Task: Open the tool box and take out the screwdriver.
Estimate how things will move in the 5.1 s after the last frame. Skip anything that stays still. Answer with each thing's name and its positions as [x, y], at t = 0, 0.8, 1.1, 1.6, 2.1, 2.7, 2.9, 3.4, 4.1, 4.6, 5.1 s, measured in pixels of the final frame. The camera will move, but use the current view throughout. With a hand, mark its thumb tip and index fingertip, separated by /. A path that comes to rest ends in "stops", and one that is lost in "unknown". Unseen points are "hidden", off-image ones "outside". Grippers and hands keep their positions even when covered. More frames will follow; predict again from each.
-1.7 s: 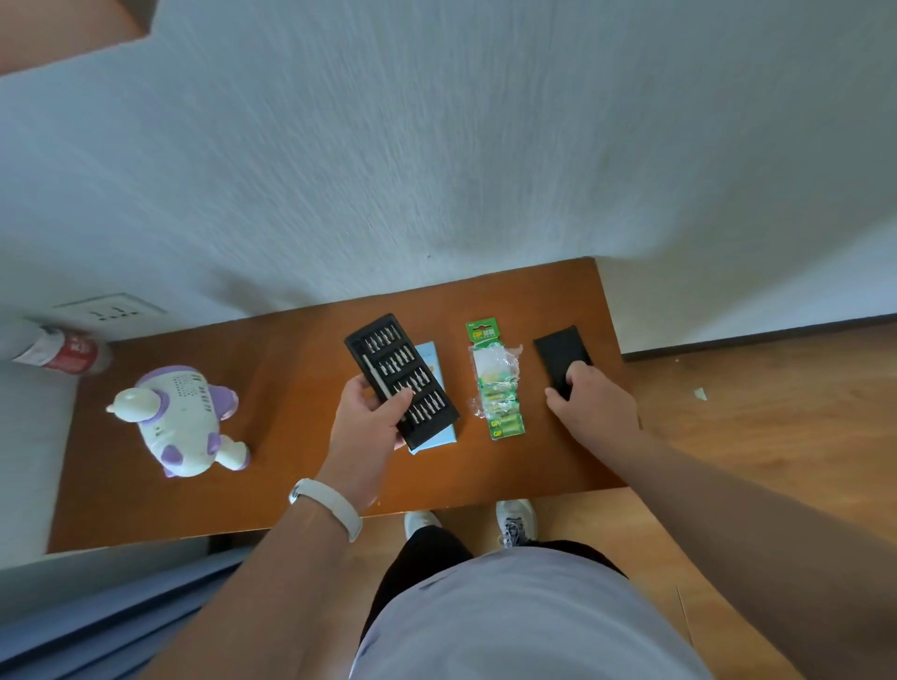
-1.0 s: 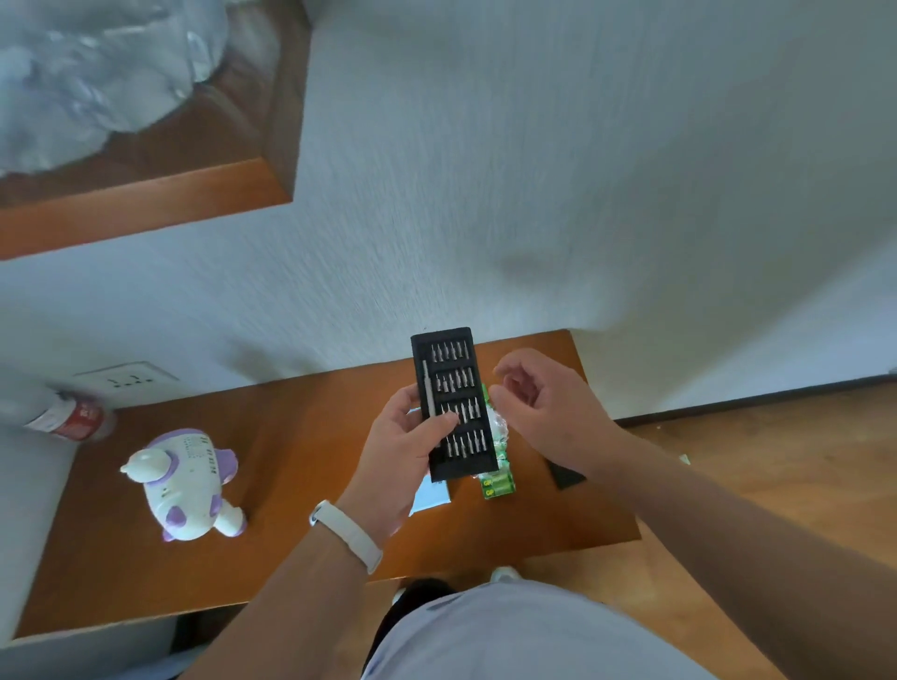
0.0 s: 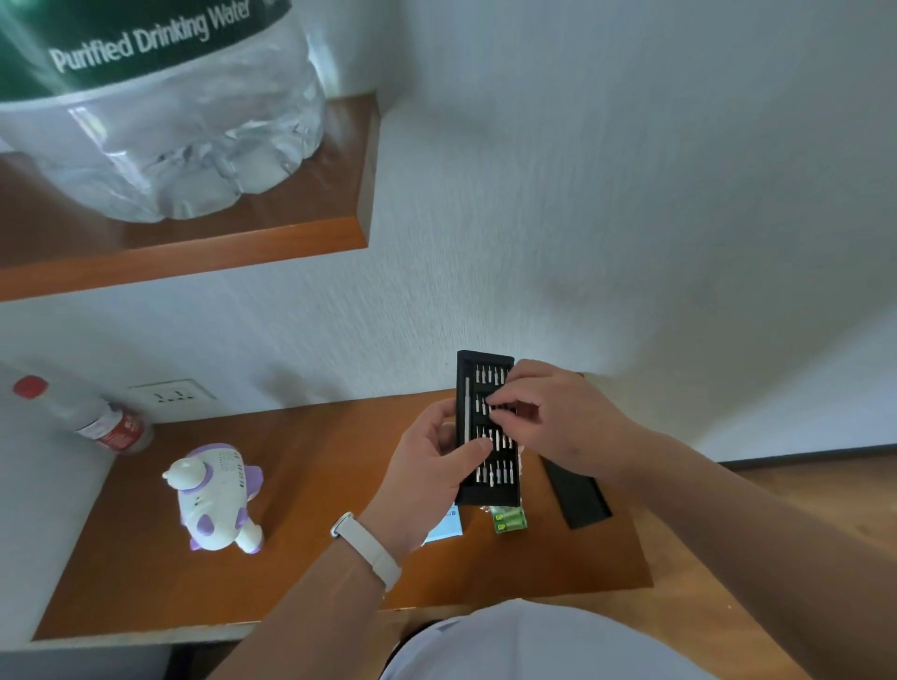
black screwdriver bit tray: [488, 428] [474, 435] [468, 450] [467, 456] [470, 454] [466, 460] [472, 467] [480, 456] [483, 458] [457, 438] [420, 427]
silver screwdriver: [467, 411] [456, 407] [448, 415] [447, 420] [454, 416] [450, 420] [460, 427] [463, 418] [466, 419] [432, 433] [398, 425]
left hand: [487, 441]/[480, 409] [472, 432]/[469, 413] [462, 427]/[462, 419] [461, 433]/[460, 425] [461, 434]/[467, 424] [457, 436]/[463, 428] [465, 445]/[473, 434] [473, 434]/[479, 426] [475, 436]/[483, 427] [441, 419]/[453, 413] [403, 414]/[415, 403]
right hand: [490, 407]/[482, 395] [485, 422]/[477, 416] [476, 434]/[471, 430] [473, 436]/[472, 436] [476, 436]/[485, 430] [469, 428]/[465, 426] [474, 439]/[477, 437] [496, 440]/[491, 437] [487, 431]/[491, 436] [511, 417]/[513, 417] [409, 416]/[398, 417]

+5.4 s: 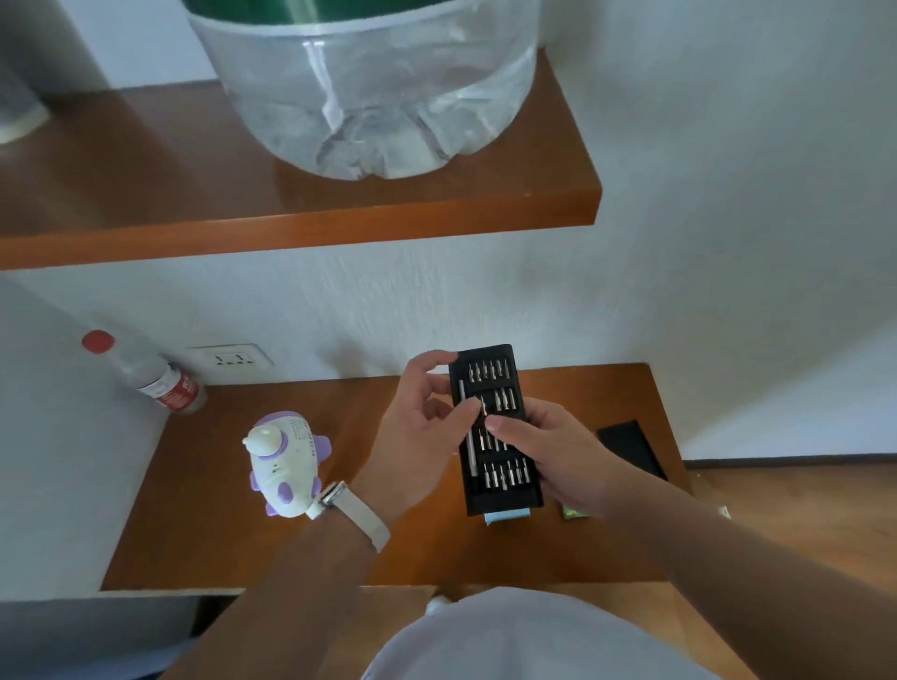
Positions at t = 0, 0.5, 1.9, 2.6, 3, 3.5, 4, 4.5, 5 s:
black screwdriver bit tray: [495, 429] [427, 429] [422, 396] [430, 416] [434, 464] [432, 462] [433, 470] stops
silver screwdriver: [468, 428] [388, 437] [394, 409] [371, 400] [359, 439] [350, 446] [359, 428] [376, 417] [392, 396]
small silver screwdriver bit: hidden hidden hidden hidden hidden hidden [420, 429] [398, 416] [408, 392]
left hand: [477, 396]/[463, 359] [392, 413]/[384, 375] [400, 377]/[386, 368] [367, 376]/[368, 368] [353, 413]/[358, 406] [345, 418]/[350, 413] [359, 403]/[367, 394] [380, 393]/[391, 386] [395, 398]/[402, 391]
right hand: [482, 417]/[469, 414] [397, 421]/[390, 422] [398, 377]/[394, 388] [411, 403]/[408, 412] [419, 454]/[422, 464] [426, 452]/[444, 465] [440, 430]/[426, 419] [416, 392]/[413, 395] [406, 397]/[399, 389]

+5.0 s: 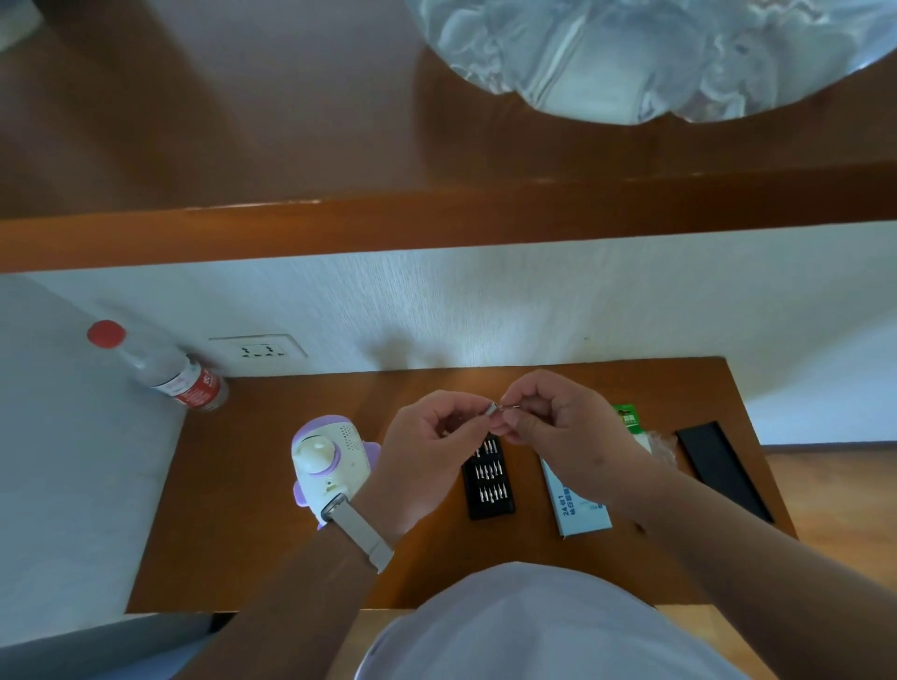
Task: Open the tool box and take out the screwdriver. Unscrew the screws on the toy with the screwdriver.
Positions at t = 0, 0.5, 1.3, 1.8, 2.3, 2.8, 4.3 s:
silver screwdriver: [488, 414] [495, 421] [487, 414] [473, 446] [441, 451] [380, 445] [370, 406]
white and purple toy: [331, 463] [331, 463] [331, 463] [331, 463] [331, 463] [331, 463] [311, 439]
small silver screwdriver bit: [507, 408] [503, 415] [492, 408] [496, 401] [417, 430] [355, 433] [343, 403]
tiny metal screw: hidden hidden hidden hidden hidden [328, 485] [329, 446]
left hand: [489, 415]/[501, 408] [492, 421]/[505, 417] [478, 414]/[493, 412] [487, 416]/[493, 417] [426, 435]/[432, 436] [279, 483]/[263, 475] [301, 445]/[282, 414]
right hand: [502, 413]/[498, 406] [496, 421]/[497, 424] [488, 409]/[495, 402] [496, 401]/[497, 396] [446, 456]/[447, 477] [385, 452]/[387, 470] [382, 410]/[382, 423]

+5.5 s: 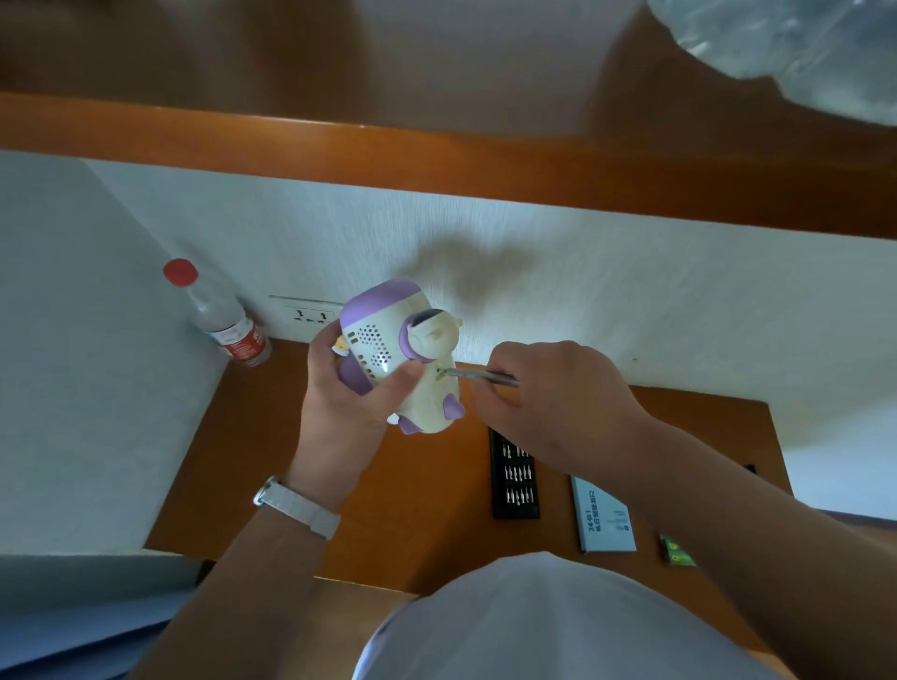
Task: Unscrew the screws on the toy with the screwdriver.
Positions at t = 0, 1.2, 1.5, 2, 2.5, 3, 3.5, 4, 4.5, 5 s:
silver screwdriver: [488, 376] [509, 384] [511, 378] [505, 380] [524, 377] [532, 370] [527, 369] [534, 366] [533, 359] [537, 356]
white and purple toy: [401, 355] [424, 367] [421, 363] [428, 366] [431, 365] [436, 360] [438, 356] [432, 350] [450, 341] [446, 343]
small silver screwdriver bit: [450, 372] [473, 384] [474, 378] [481, 383] [486, 380] [491, 374] [490, 371] [488, 365] [498, 357] [495, 357]
tiny metal screw: [442, 372] [467, 386] [467, 380] [476, 385] [481, 382] [487, 376] [487, 373] [482, 366] [494, 357] [492, 357]
left hand: [415, 369]/[353, 319] [443, 382]/[372, 320] [435, 373]/[366, 319] [446, 375]/[375, 321] [449, 371]/[374, 318] [457, 368]/[380, 313] [456, 364]/[383, 312] [448, 363]/[376, 309] [470, 351]/[403, 295] [468, 352]/[398, 299]
right hand: [472, 373]/[502, 395] [500, 377]/[540, 396] [504, 375]/[533, 378] [505, 361]/[556, 388] [506, 374]/[548, 386] [516, 369]/[549, 382] [521, 355]/[548, 379] [525, 372]/[550, 380] [529, 345]/[557, 377] [527, 356]/[547, 364]

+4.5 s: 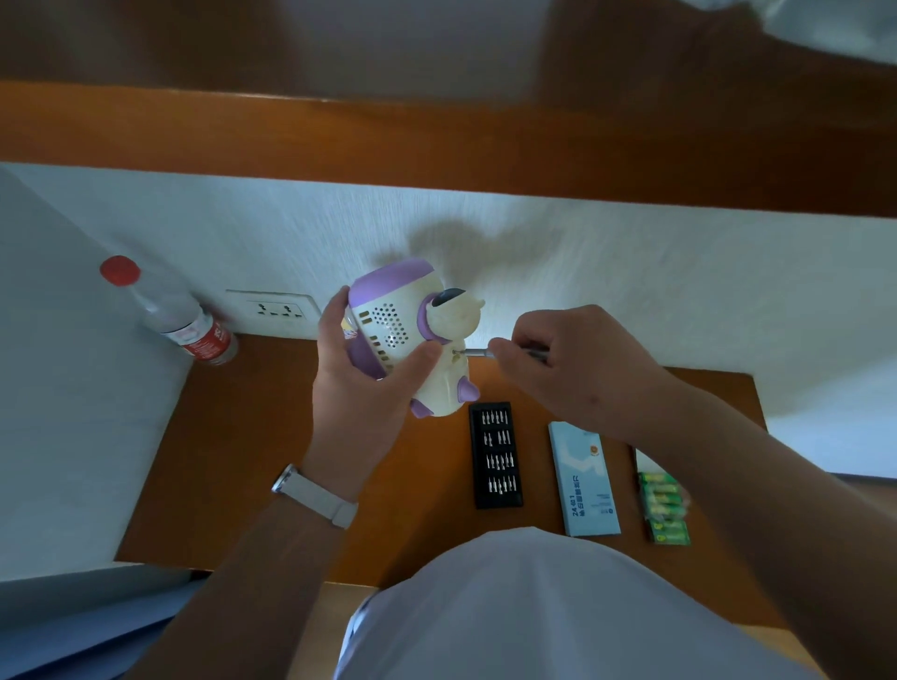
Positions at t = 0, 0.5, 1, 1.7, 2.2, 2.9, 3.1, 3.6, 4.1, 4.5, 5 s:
silver screwdriver: [500, 352] [504, 349] [515, 348] [513, 346] [520, 377] [542, 413] [527, 415] [506, 425] [469, 423] [453, 457] [434, 456]
white and purple toy: [411, 336] [406, 339] [418, 339] [414, 333] [421, 352] [432, 390] [423, 397] [403, 414] [341, 435] [318, 463] [307, 482]
small silver screwdriver bit: [462, 352] [459, 353] [470, 351] [467, 349] [475, 378] [503, 414] [491, 419] [463, 432] [443, 413] [438, 429] [420, 440]
tiny metal screw: [457, 353] [451, 357] [459, 358] [457, 351] [465, 365] [468, 394] [458, 399] [447, 412] [391, 423] [374, 453] [365, 467]
left hand: [433, 347]/[359, 288] [430, 347]/[353, 293] [441, 349]/[369, 293] [433, 345]/[366, 287] [438, 364]/[372, 300] [454, 399]/[371, 339] [445, 407]/[363, 352] [419, 423]/[342, 373] [353, 438]/[277, 404] [330, 464]/[250, 438] [320, 485]/[243, 465]
right hand: [495, 338]/[526, 370] [493, 350]/[516, 357] [500, 343]/[531, 360] [495, 341]/[528, 354] [508, 364]/[540, 390] [530, 397]/[569, 428] [520, 392]/[581, 433] [491, 423]/[513, 430] [475, 428]/[483, 448] [444, 455]/[460, 468] [433, 459]/[451, 464]

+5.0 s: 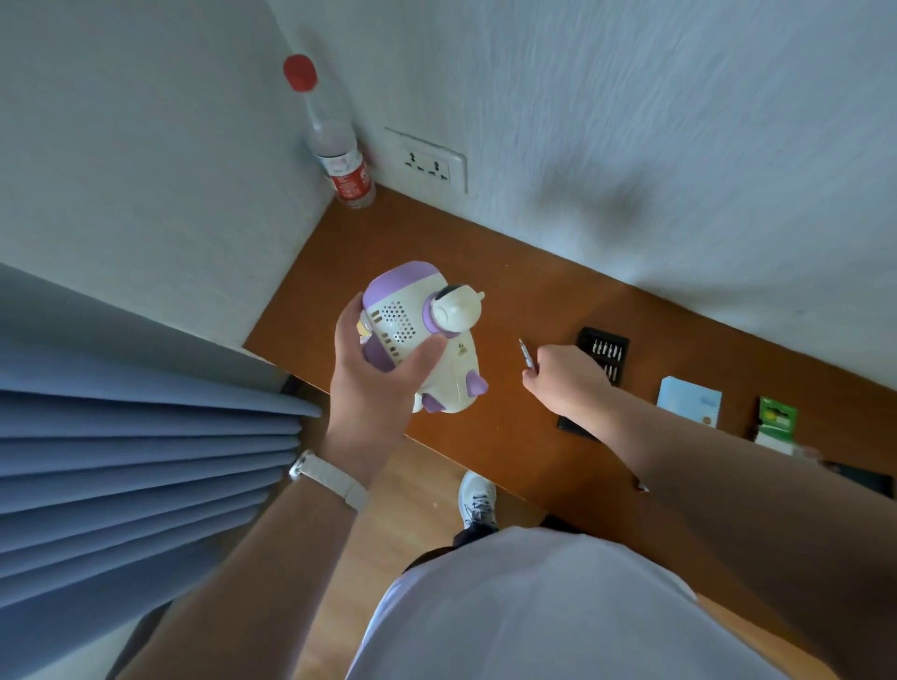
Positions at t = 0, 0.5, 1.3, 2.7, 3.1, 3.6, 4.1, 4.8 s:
silver screwdriver: [530, 363] [544, 386] stops
white and purple toy: [422, 335] [461, 317] [551, 306] [377, 349] [373, 355] [427, 310] [544, 272] [561, 258]
tiny metal screw: [461, 349] [494, 326] hidden hidden [491, 355] [491, 355] [491, 355] hidden
left hand: [433, 342]/[371, 298] [474, 327]/[407, 269] [572, 313]/[498, 244] [386, 349]/[317, 321] [381, 357]/[316, 331] [444, 309]/[372, 266] [563, 292]/[499, 204] [571, 294]/[527, 180]
right hand: [528, 366]/[544, 377] [535, 334]/[536, 340] [597, 335]/[596, 331] [500, 350]/[504, 354] [500, 348]/[500, 354] [551, 325]/[546, 332] [588, 328]/[577, 324] [588, 305]/[572, 274]

